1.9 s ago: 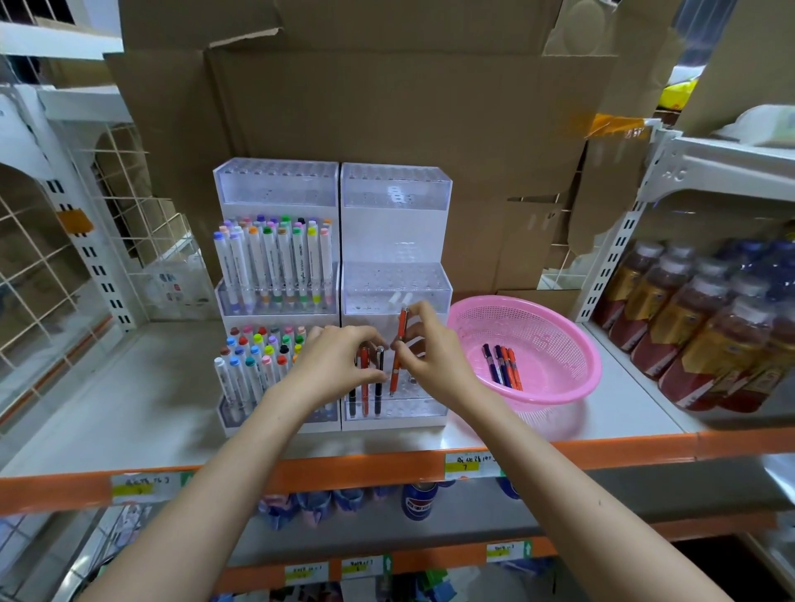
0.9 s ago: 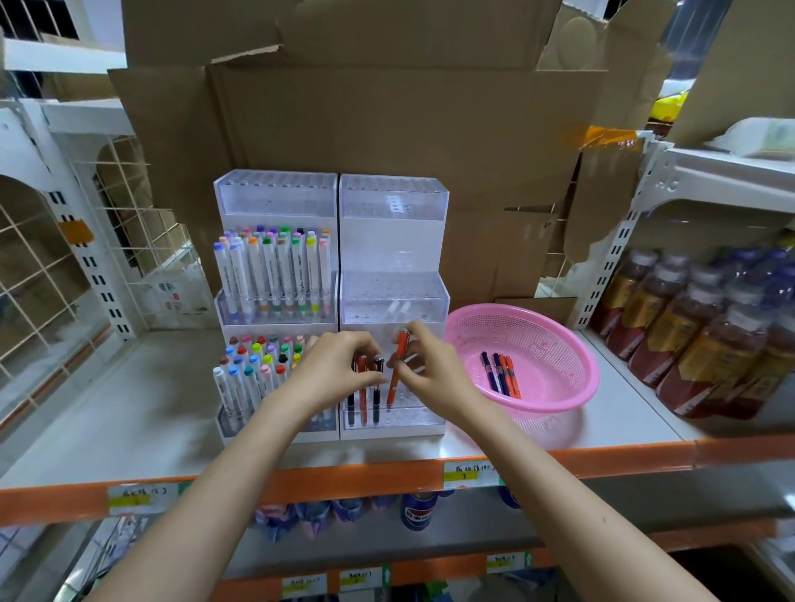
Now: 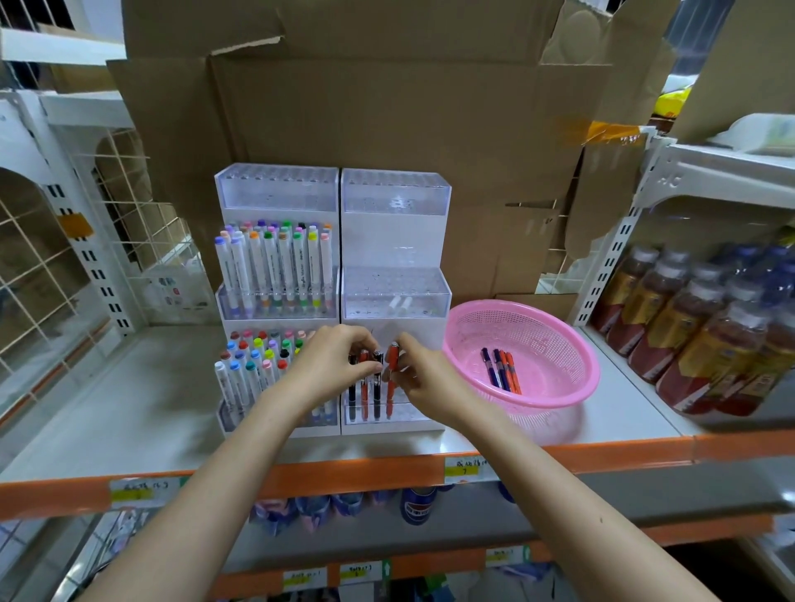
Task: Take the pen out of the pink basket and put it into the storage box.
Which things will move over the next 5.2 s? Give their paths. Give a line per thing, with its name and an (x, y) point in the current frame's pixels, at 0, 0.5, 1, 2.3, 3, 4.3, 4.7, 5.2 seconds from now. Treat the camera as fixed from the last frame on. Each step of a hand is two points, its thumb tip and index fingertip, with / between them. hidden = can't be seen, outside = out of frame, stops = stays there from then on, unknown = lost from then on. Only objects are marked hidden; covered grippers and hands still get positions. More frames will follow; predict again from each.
red pen: (513, 372) (513, 372) (513, 372) (513, 372) (513, 372) (517, 392) (513, 386) (514, 373)
left hand: (384, 365)/(380, 353) (385, 365)/(381, 354) (382, 365)/(380, 354) (391, 354)/(388, 348) (497, 351)/(496, 342) (490, 363)/(482, 354) (499, 361)/(485, 353) (507, 348)/(492, 341)
right hand: (397, 371)/(396, 360) (403, 371)/(401, 359) (404, 375)/(401, 365) (385, 377)/(391, 364) (504, 360)/(509, 350) (510, 372)/(522, 355) (509, 368)/(514, 362) (502, 358)/(511, 353)

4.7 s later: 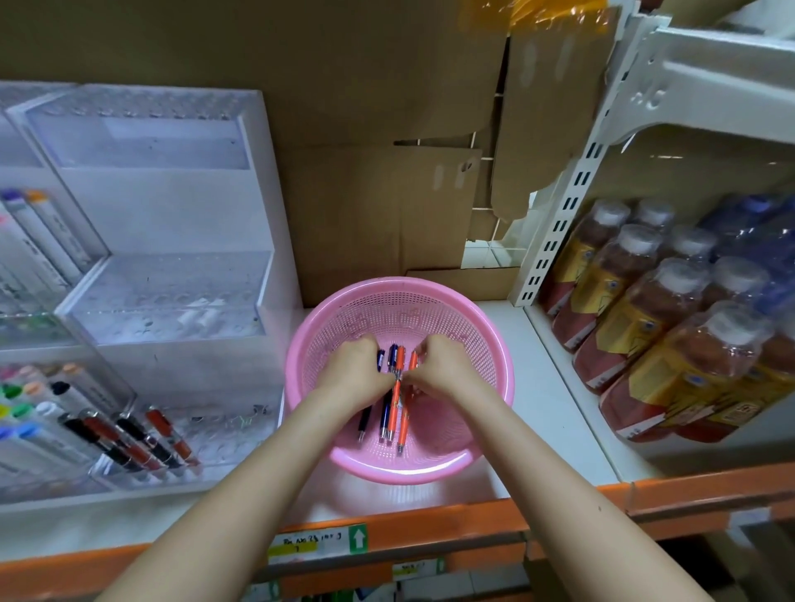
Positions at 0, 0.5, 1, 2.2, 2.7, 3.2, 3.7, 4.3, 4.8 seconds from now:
black pen: (369, 400) (375, 395) (358, 356) (149, 414) (160, 426) (162, 432) (174, 450) (186, 449) (182, 449)
red pen: (407, 403) (405, 390) (393, 343) (206, 407) (196, 411) (197, 415) (204, 416) stops
left hand: (391, 370)/(377, 357) (396, 357)/(381, 345) (363, 308)/(357, 300) (155, 375)/(150, 357) (166, 396)/(158, 381) (169, 403)/(153, 391) (180, 424)/(169, 412) (181, 426)/(189, 408) (174, 423)/(185, 401)
right hand: (406, 378)/(414, 369) (394, 367)/(405, 361) (379, 315)/(384, 306) (203, 369)/(213, 360) (194, 371)/(207, 361) (199, 373)/(206, 371) (203, 381)/(215, 375) (208, 385)/(218, 376) (205, 387)/(217, 378)

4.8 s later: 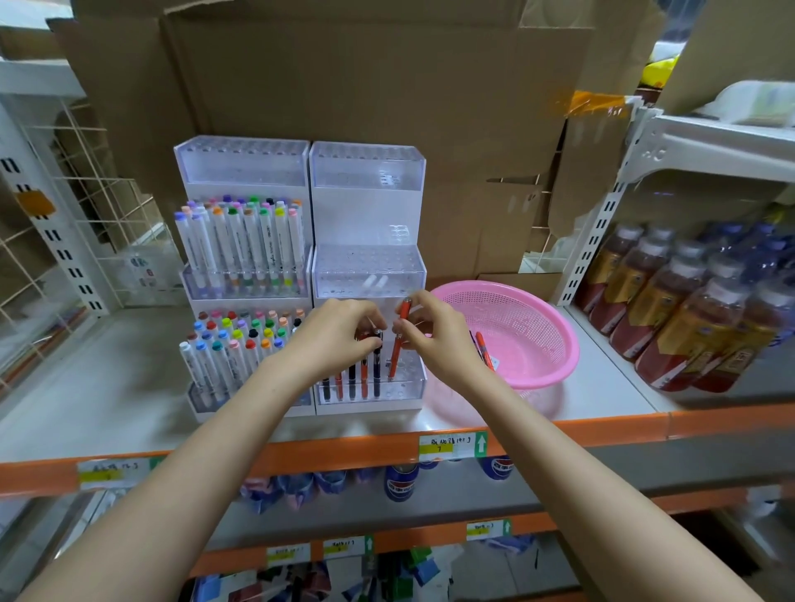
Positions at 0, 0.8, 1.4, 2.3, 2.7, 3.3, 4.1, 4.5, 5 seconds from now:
red pen: (399, 340) (396, 339) (394, 345) (392, 361) stops
dark blue pen: (478, 351) (478, 351) (478, 351) (478, 351) (478, 351) (478, 351) (478, 351) (477, 366) (467, 367)
left hand: (381, 341)/(384, 329) (387, 338)/(382, 333) (381, 344)/(379, 329) (383, 340)/(381, 324) (385, 343)/(382, 324) (402, 319)/(396, 302) (477, 346)/(474, 351) (478, 341)/(469, 333) (472, 348)/(459, 334)
right hand: (396, 320)/(402, 315) (394, 318)/(400, 313) (392, 328)/(395, 322) (391, 343)/(399, 341) (385, 349)/(399, 349) (393, 351)/(389, 339) (500, 344)/(496, 336) (484, 346)/(479, 332) (475, 350)/(477, 331)

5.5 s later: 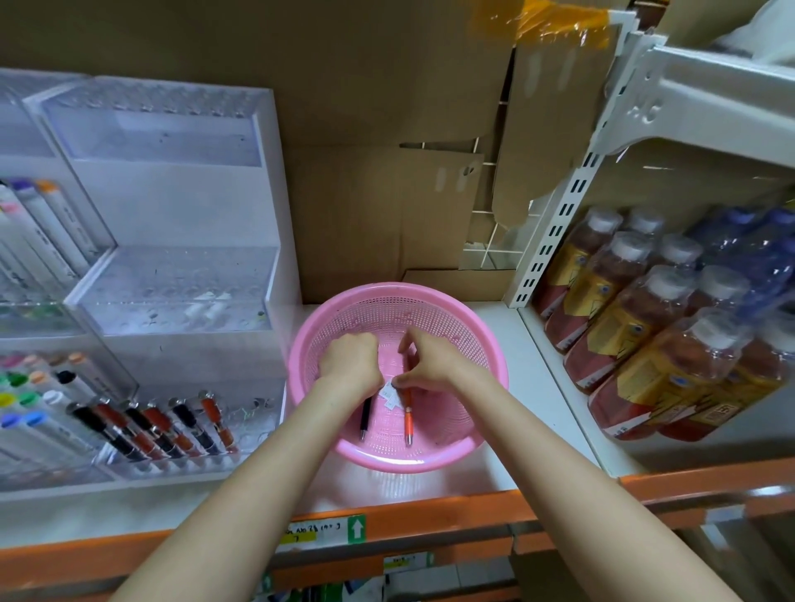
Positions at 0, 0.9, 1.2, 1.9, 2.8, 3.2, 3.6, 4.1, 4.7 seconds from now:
dark blue pen: (368, 402) (370, 374) (365, 350) (171, 409) (189, 424) (193, 430) (202, 445) (214, 447) (218, 445)
red pen: (407, 397) (402, 372) (379, 349) (227, 403) (233, 410) (239, 408) (235, 417) stops
left hand: (373, 374)/(371, 355) (375, 346)/(384, 320) (375, 315)/(383, 295) (207, 361)/(208, 333) (215, 380)/(221, 357) (222, 392)/(222, 373) (234, 415)/(230, 400) (239, 419)/(239, 398) (226, 401)/(250, 383)
right hand: (395, 383)/(401, 352) (398, 351)/(395, 327) (377, 321)/(378, 295) (248, 355)/(249, 332) (259, 369)/(251, 346) (265, 369)/(255, 350) (262, 378)/(252, 356) stops

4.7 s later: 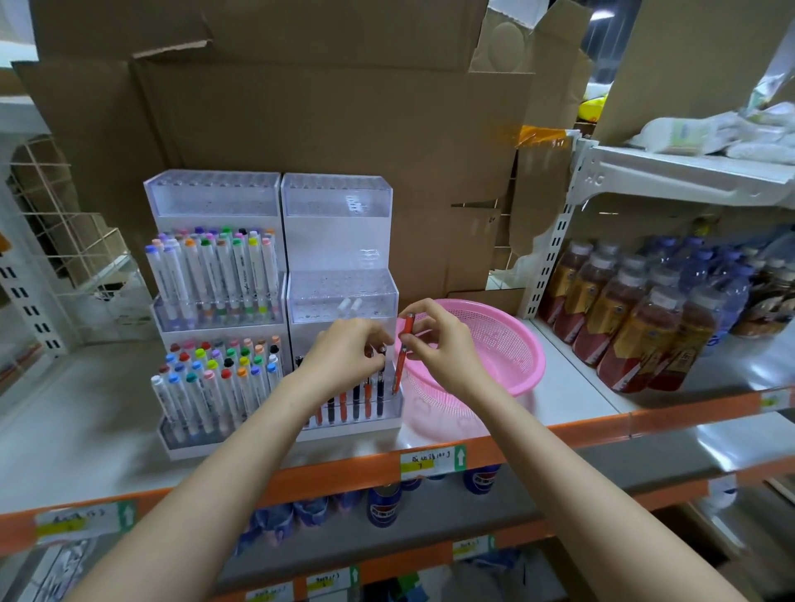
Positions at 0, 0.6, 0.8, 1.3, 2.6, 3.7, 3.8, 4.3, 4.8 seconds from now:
red pen: (402, 354) (400, 359) (398, 361) (395, 377) stops
left hand: (381, 354)/(392, 345) (384, 356)/(396, 345) (384, 356)/(396, 347) (386, 356)/(392, 352) (383, 356)/(385, 356) (379, 364)/(372, 342) (368, 368)/(360, 345) (345, 367)/(345, 355) (314, 370)/(320, 346)
right hand: (404, 339)/(402, 323) (401, 343)/(401, 324) (399, 346)/(401, 331) (397, 364)/(395, 350) (392, 370)/(395, 363) (369, 370)/(372, 348) (366, 370)/(367, 348) (356, 366)/(358, 358) (340, 364)/(342, 347)

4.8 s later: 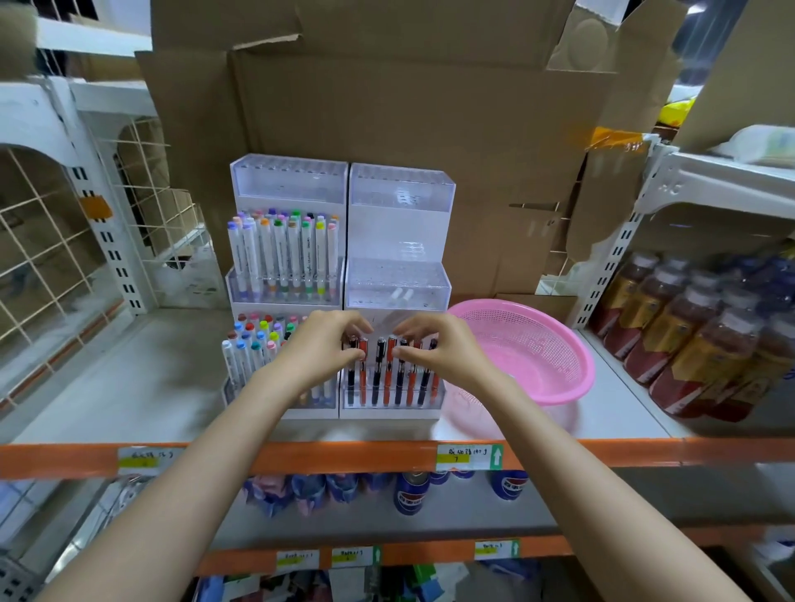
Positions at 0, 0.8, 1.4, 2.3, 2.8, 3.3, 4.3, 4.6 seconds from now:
left hand: (364, 352)/(371, 330) (327, 341)/(327, 322) (250, 371)/(263, 332) (240, 304)/(260, 280) (262, 239)/(271, 206) (265, 224)/(277, 207) (279, 232)/(289, 200) (265, 286)/(280, 253)
right hand: (390, 350)/(393, 333) (340, 337)/(343, 320) (286, 341)/(274, 321) (270, 315)/(280, 285) (294, 243)/(305, 206) (291, 235)/(299, 203) (302, 243)/(305, 200) (289, 271)/(293, 221)

